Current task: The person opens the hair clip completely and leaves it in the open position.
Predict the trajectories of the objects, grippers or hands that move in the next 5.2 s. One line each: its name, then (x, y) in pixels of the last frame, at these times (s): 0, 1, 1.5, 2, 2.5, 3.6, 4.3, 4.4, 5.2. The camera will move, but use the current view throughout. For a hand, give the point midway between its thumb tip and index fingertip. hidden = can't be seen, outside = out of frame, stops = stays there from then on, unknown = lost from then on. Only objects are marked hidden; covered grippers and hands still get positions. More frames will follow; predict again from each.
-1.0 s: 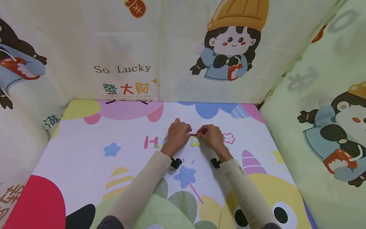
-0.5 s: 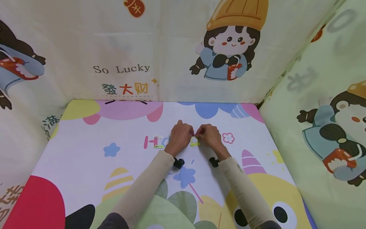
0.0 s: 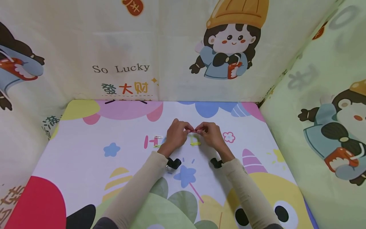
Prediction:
left hand: (191, 130) (191, 130) (192, 131) (192, 132) (191, 133) (190, 133) (193, 144) stops
right hand: (196, 131) (196, 132) (197, 131) (196, 133) (197, 134) (199, 135) (199, 144) stops

